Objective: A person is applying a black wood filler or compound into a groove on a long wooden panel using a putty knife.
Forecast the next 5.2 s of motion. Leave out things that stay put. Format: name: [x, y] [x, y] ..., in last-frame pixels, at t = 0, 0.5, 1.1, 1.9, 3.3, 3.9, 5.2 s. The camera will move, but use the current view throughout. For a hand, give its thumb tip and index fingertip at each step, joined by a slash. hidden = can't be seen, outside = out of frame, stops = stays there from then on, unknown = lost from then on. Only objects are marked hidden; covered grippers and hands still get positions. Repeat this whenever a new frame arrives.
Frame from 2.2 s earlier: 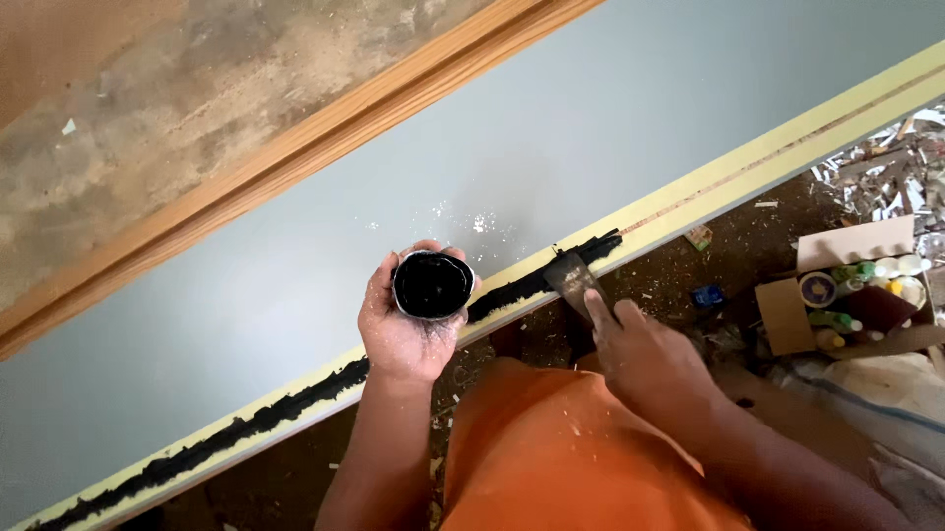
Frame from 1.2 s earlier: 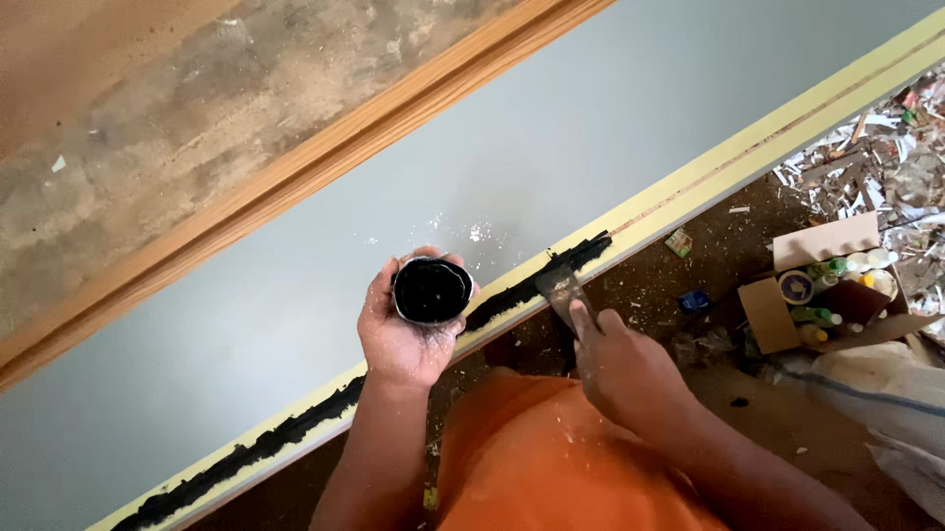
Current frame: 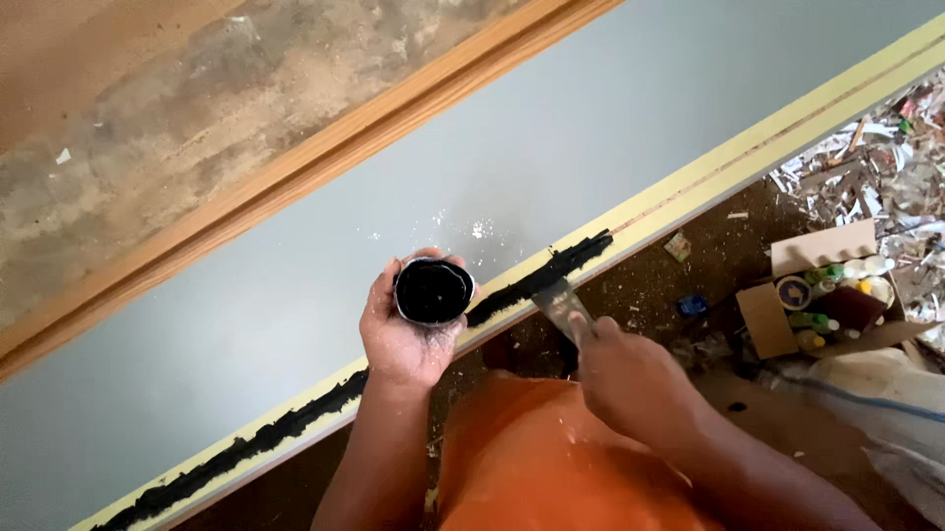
right hand: [591, 355]/[588, 329] [596, 346]/[591, 317] [572, 349]/[573, 322] [567, 355]/[576, 340] [575, 345]/[586, 335] stops

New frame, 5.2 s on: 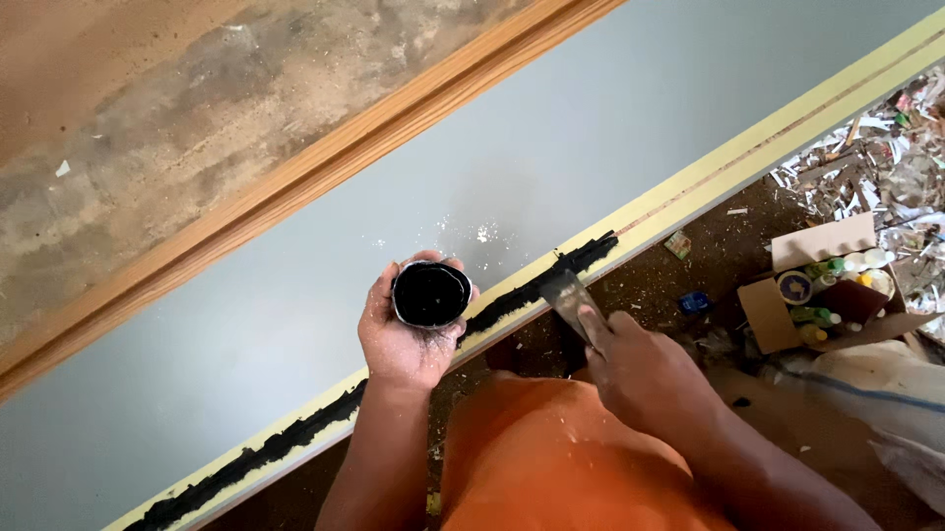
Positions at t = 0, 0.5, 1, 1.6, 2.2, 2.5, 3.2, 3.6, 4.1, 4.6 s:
small round cup of black filler: [431, 294] [431, 297] [430, 297] [434, 297] [436, 294] [436, 293] [447, 284] [469, 283] [477, 282] [478, 281]
metal putty knife: [576, 305] [553, 310] [557, 314] [565, 309] [585, 292] [602, 292] [615, 271] [613, 290] [617, 277] [601, 283]
left hand: [390, 267]/[435, 256] [392, 273]/[435, 261] [390, 274]/[435, 263] [397, 271]/[440, 259] [398, 266]/[441, 255] [400, 265]/[443, 253] [410, 257]/[455, 247] [433, 254]/[473, 246] [440, 255]/[479, 244] [443, 253]/[483, 245]
right hand: [581, 353]/[583, 331] [572, 360]/[565, 310] [585, 357]/[567, 313] [593, 360]/[586, 338] [599, 338]/[605, 323] [615, 332]/[621, 318] [633, 316]/[630, 290] [640, 329]/[641, 328] [634, 326]/[628, 304] [624, 336]/[623, 322]

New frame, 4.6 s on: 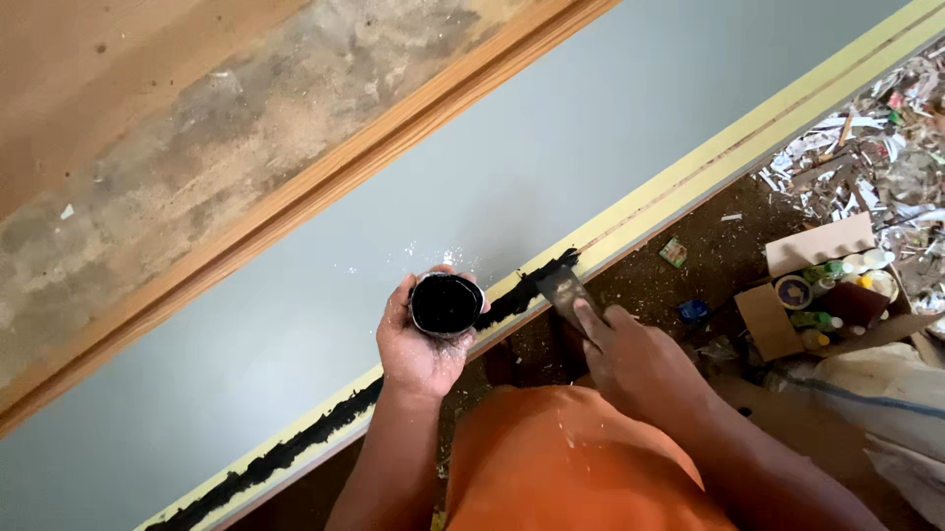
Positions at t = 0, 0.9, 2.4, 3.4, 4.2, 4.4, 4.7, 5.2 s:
small round cup of black filler: [444, 304] [437, 305] [439, 307] [460, 318] [638, 305] [641, 313] [612, 317] [589, 306]
metal putty knife: [571, 299] [571, 291] [533, 321] [606, 283] [682, 312] [678, 317] [669, 320] [658, 307]
left hand: [409, 279]/[448, 269] [403, 280]/[441, 269] [405, 284]/[445, 276] [431, 290]/[467, 280] [606, 286]/[622, 278] [610, 281]/[631, 281] [584, 290]/[609, 288] [547, 275]/[584, 275]
right hand: [595, 351]/[595, 337] [590, 338]/[585, 317] [563, 376]/[546, 321] [649, 342]/[627, 294] [736, 335]/[686, 315] [727, 333]/[677, 309] [758, 357]/[680, 314] [722, 338]/[663, 299]

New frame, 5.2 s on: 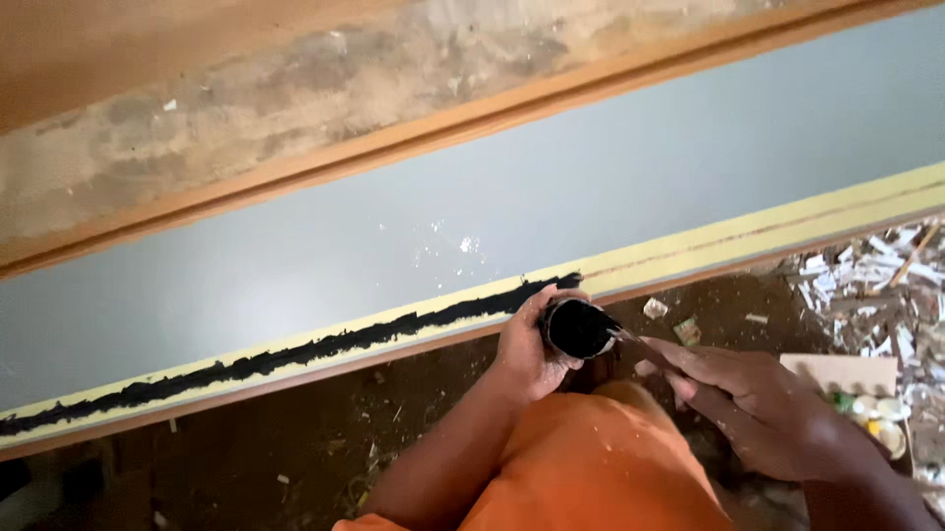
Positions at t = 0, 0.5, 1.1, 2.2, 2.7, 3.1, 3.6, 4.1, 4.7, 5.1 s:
small round cup of black filler: [577, 327] [576, 311] [463, 338] [459, 335] [461, 334] [465, 332] [459, 334] [460, 329] [462, 332] [448, 336]
metal putty knife: [635, 342] [667, 311] [609, 306] [595, 302] [604, 315] [598, 305] [599, 305] [592, 305] [602, 304] [603, 301]
left hand: [549, 287]/[582, 298] [548, 274]/[587, 284] [431, 309]/[472, 304] [429, 303]/[467, 299] [430, 302]/[470, 297] [436, 298]/[475, 295] [428, 299]/[466, 294] [430, 298]/[472, 294] [431, 302]/[470, 297] [419, 307]/[460, 301]
right hand: [681, 386]/[643, 338] [703, 356]/[661, 349] [620, 334]/[617, 304] [594, 339]/[605, 313] [615, 362]/[622, 341] [599, 348]/[613, 329] [600, 342]/[622, 331] [593, 344]/[610, 339] [606, 342]/[620, 350] [616, 326]/[630, 337]

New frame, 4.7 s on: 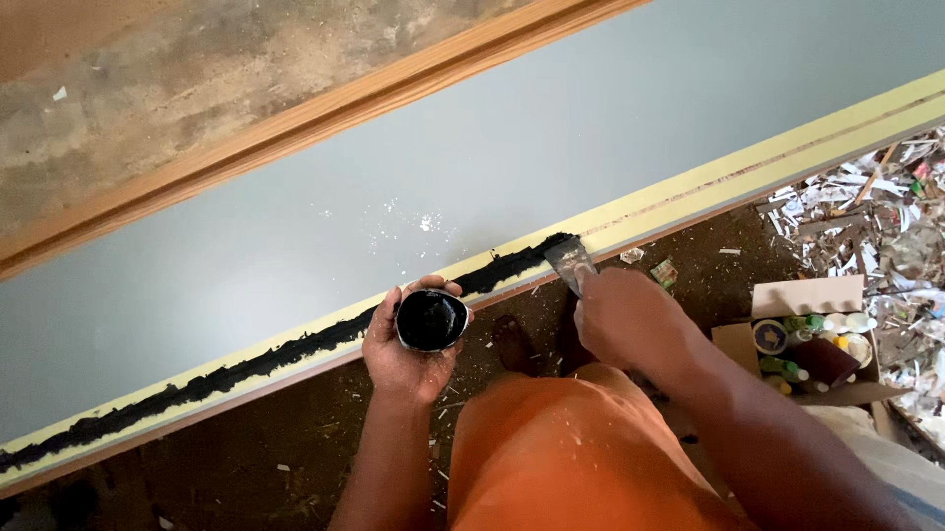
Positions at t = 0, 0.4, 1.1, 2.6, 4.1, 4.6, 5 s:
small round cup of black filler: [431, 320] [417, 326] [411, 323] [418, 325] [439, 312] stops
metal putty knife: [577, 270] [577, 265] [571, 264] [592, 255] [601, 257] [593, 272] [598, 254]
left hand: [393, 292]/[435, 281] [380, 299]/[424, 287] [375, 298]/[417, 284] [383, 298]/[427, 286] [406, 285]/[452, 274] stops
right hand: [584, 310]/[600, 316] [594, 291]/[609, 300] [576, 304]/[582, 275] [595, 292]/[599, 263] [611, 305]/[613, 279] [599, 310]/[604, 289] [598, 293]/[611, 278]

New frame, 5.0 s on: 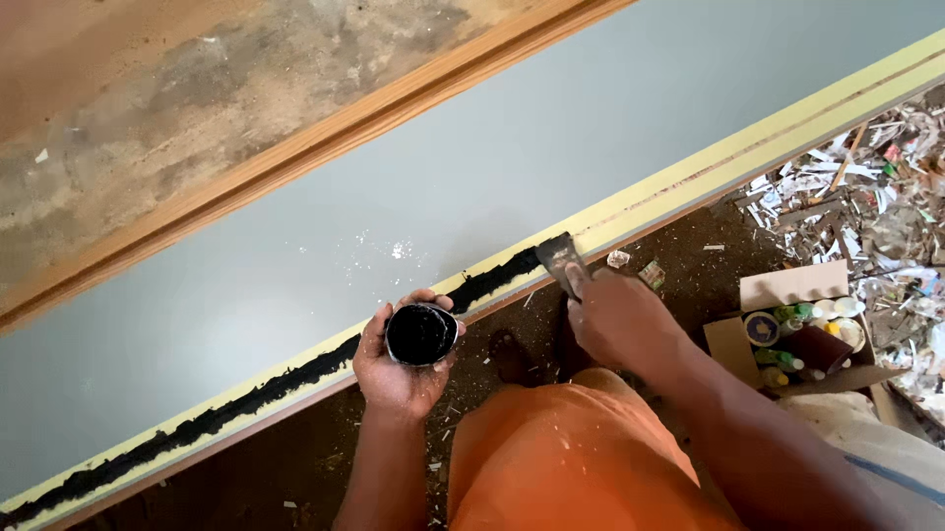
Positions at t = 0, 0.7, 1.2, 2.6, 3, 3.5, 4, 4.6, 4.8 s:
small round cup of black filler: [421, 335] [424, 331] [424, 331] [433, 323] [435, 322] [434, 321] [423, 324] [407, 332] [394, 343]
metal putty knife: [567, 265] [560, 284] [576, 268] [585, 269] [577, 278] [560, 281] [540, 294] [519, 293] [524, 310]
left hand: [386, 309]/[429, 297] [390, 306]/[433, 294] [390, 306]/[433, 293] [400, 300]/[442, 286] [402, 298]/[444, 285] [400, 298]/[441, 284] [389, 301]/[428, 287] [370, 310]/[412, 294] [357, 325]/[398, 307]
right hand: [569, 303]/[583, 287] [564, 320]/[569, 293] [581, 312]/[586, 283] [591, 310]/[594, 284] [584, 319]/[587, 294] [570, 328]/[573, 307] [549, 337]/[552, 304] [538, 346]/[543, 328] [533, 353]/[533, 317]

